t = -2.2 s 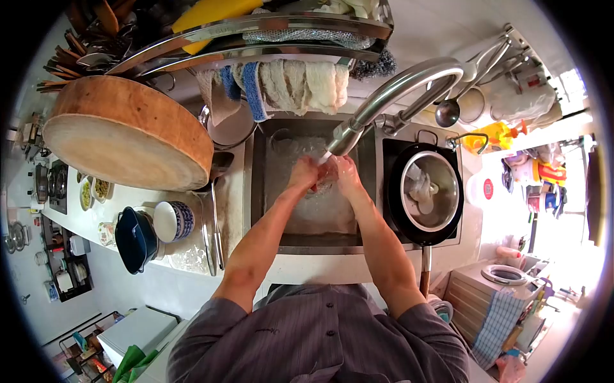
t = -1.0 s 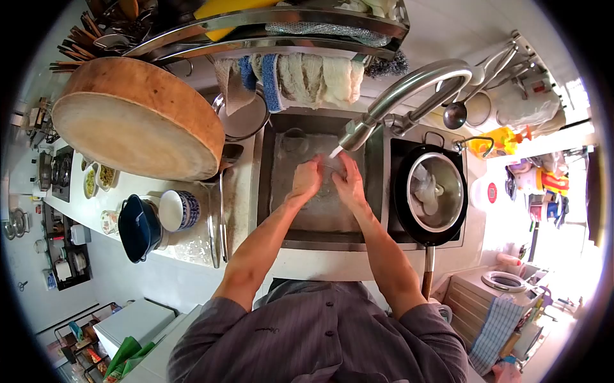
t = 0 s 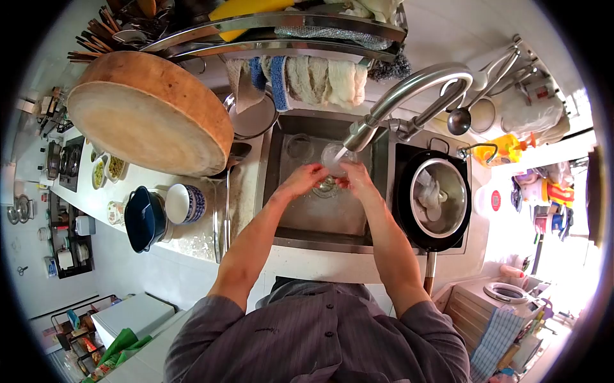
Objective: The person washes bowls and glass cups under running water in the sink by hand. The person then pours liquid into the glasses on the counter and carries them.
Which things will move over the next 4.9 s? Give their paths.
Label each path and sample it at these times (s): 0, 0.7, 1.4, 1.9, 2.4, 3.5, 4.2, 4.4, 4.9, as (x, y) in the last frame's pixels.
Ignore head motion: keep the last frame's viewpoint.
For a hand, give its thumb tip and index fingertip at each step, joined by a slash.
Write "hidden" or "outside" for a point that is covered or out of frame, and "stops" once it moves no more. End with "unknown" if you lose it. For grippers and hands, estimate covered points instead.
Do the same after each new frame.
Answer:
clear glass mug: (334, 161) (335, 161) (346, 164) (331, 164) (341, 165) (271, 194) (80, 244) (94, 238) (103, 222)
left hand: (328, 175)/(323, 174) (330, 177)/(325, 172) (350, 165)/(344, 158) (323, 161)/(315, 163) (329, 173)/(324, 174) (274, 223)/(262, 217) (85, 251)/(91, 247) (98, 244)/(104, 244) (105, 226)/(110, 226)
right hand: (342, 161)/(337, 163) (339, 157)/(330, 154) (353, 154)/(345, 150) (342, 158)/(337, 156) (355, 168)/(352, 166) (328, 207)/(324, 189) (296, 216)/(297, 205) (293, 219)/(296, 211) (289, 223)/(293, 222)

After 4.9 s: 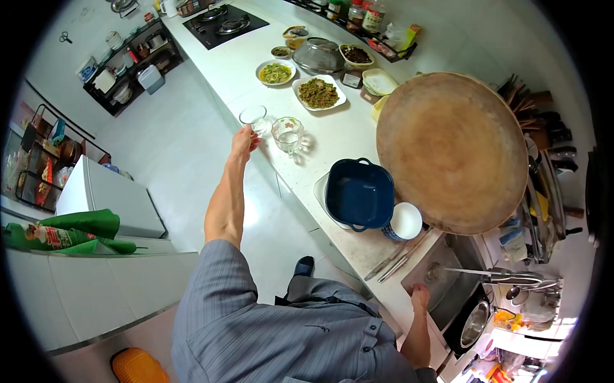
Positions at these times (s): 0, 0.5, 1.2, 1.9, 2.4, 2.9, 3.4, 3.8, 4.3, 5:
clear glass mug: (254, 120) (265, 112) (275, 115) stops
clear glass mug: (450, 244) (450, 244) (450, 244) (442, 243) (455, 268) (455, 276) (460, 276) (463, 273) (463, 264) (468, 267)
left hand: (249, 124)/(253, 132) (263, 119)/(261, 127) (409, 186)/(407, 186) (443, 302)/(444, 299) (455, 268)/(447, 259) (461, 265)/(458, 269) (467, 279)/(464, 282) (467, 271)/(465, 275) (459, 262)/(463, 267) (467, 252)/(469, 261)
right hand: (417, 285)/(415, 285) (414, 285)/(413, 285) (427, 282)/(425, 281) (436, 252)/(438, 248) (464, 270)/(456, 274) (464, 271)/(454, 273) (470, 267)/(460, 270) (472, 265)/(467, 271) (462, 267)/(462, 266) (478, 270)/(475, 266)

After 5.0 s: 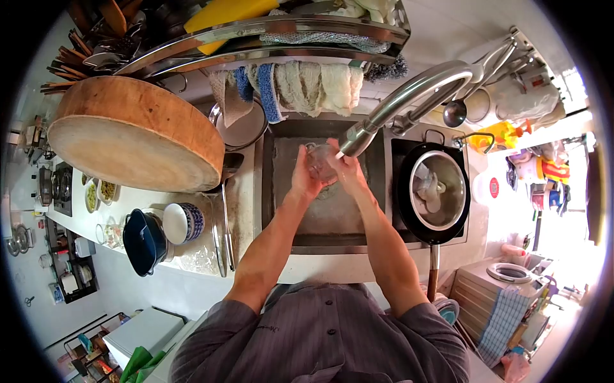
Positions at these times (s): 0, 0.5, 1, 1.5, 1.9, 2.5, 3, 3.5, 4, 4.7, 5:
clear glass mug: (320, 163) (323, 160) (325, 160) (323, 161) (332, 158) (329, 156) (330, 167) (334, 172) (338, 166) (340, 171) (340, 164)
left hand: (303, 147)/(324, 148) (304, 151)/(328, 152) (312, 155)/(329, 156) (307, 145)/(324, 143) (338, 153)/(334, 157) (319, 146)/(334, 153) (321, 148)/(333, 155) (315, 155)/(339, 157) (322, 156)/(330, 155) (322, 164)/(327, 172) (329, 165)/(329, 158)
right hand: (334, 154)/(328, 153) (329, 155)/(326, 152) (326, 159)/(324, 160) (319, 155)/(329, 150) (345, 144)/(347, 147) (335, 153)/(334, 148) (335, 149)/(332, 164) (339, 174)/(341, 168) (352, 160)/(356, 157) (355, 167)/(357, 166) (352, 164)/(355, 159)

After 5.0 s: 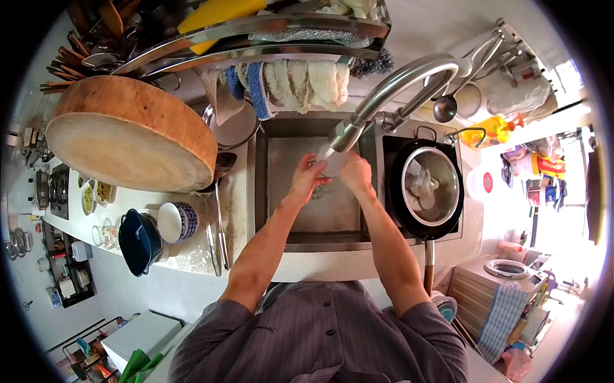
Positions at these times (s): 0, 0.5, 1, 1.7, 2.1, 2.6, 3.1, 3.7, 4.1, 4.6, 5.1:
clear glass mug: (331, 161) (339, 167) (330, 155) (305, 174) (290, 184) (289, 195) (298, 201) (253, 212) (262, 214) (159, 238) (84, 260)
left hand: (321, 162)/(320, 155) (330, 169)/(328, 175) (327, 173)/(328, 177) (292, 192)/(288, 186) (287, 208)/(282, 205) (282, 215)/(281, 201) (285, 222)/(284, 220) (242, 234)/(238, 229) (243, 233)/(241, 221) (161, 270)/(150, 267) (93, 271)/(95, 265)
right hand: (344, 161)/(346, 156) (352, 164)/(352, 162) (341, 144)/(339, 146) (305, 167)/(298, 167) (295, 180)/(292, 175) (322, 214)/(309, 190) (306, 224)/(292, 200) (287, 220)/(291, 204) (296, 208)/(288, 197) (193, 220)/(187, 212) (159, 234)/(156, 228)

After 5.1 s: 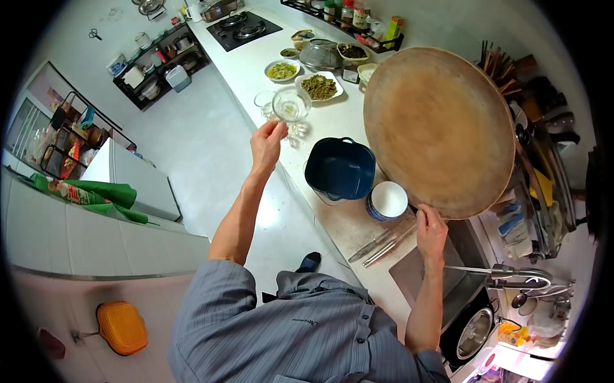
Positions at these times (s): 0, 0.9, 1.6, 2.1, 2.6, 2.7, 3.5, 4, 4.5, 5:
clear glass mug: (292, 106) (310, 129) stops
small brownish glass cup: (430, 268) (430, 268) (430, 268) (426, 272) (442, 270) (445, 271) (452, 261) (455, 264) (455, 268) (457, 274)
left hand: (283, 122)/(287, 123) (306, 137)/(306, 139) (306, 140)/(303, 138) (440, 278)/(444, 275) (453, 260)/(447, 263) (458, 258)/(454, 264) (456, 262)/(456, 257) (455, 265)/(452, 267) (473, 255)/(469, 258) (466, 264)/(469, 262)
right hand: (424, 212)/(424, 206) (413, 234)/(413, 231) (422, 267)/(422, 266) (429, 277)/(431, 275) (457, 270)/(449, 273) (461, 272)/(452, 275) (454, 276)/(457, 271) (458, 272)/(464, 264) (468, 268)/(460, 271) (480, 270)/(468, 267)

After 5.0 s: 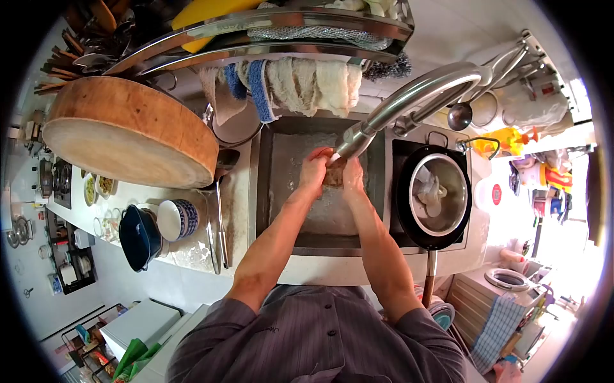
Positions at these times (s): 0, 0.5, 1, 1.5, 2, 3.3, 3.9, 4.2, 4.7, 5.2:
small brownish glass cup: (334, 171) (333, 172) (336, 173) (327, 164) (330, 163) (330, 163) (327, 159) (330, 164) (323, 170) (332, 167)
left hand: (325, 157)/(331, 149) (332, 164)/(329, 163) (322, 166)/(318, 162) (336, 174)/(329, 172) (340, 171)/(342, 172) (342, 176)/(329, 147) (320, 144)/(332, 145) (320, 151)/(332, 154) (312, 150)/(317, 151) (323, 148)/(335, 153)
right hand: (350, 146)/(336, 154) (342, 155)/(341, 161) (344, 152)/(337, 155) (347, 151)/(340, 151) (348, 149)/(341, 148) (342, 157)/(330, 155) (340, 149)/(333, 145) (335, 155)/(331, 150) (336, 152)/(333, 151) (347, 149)/(339, 148)

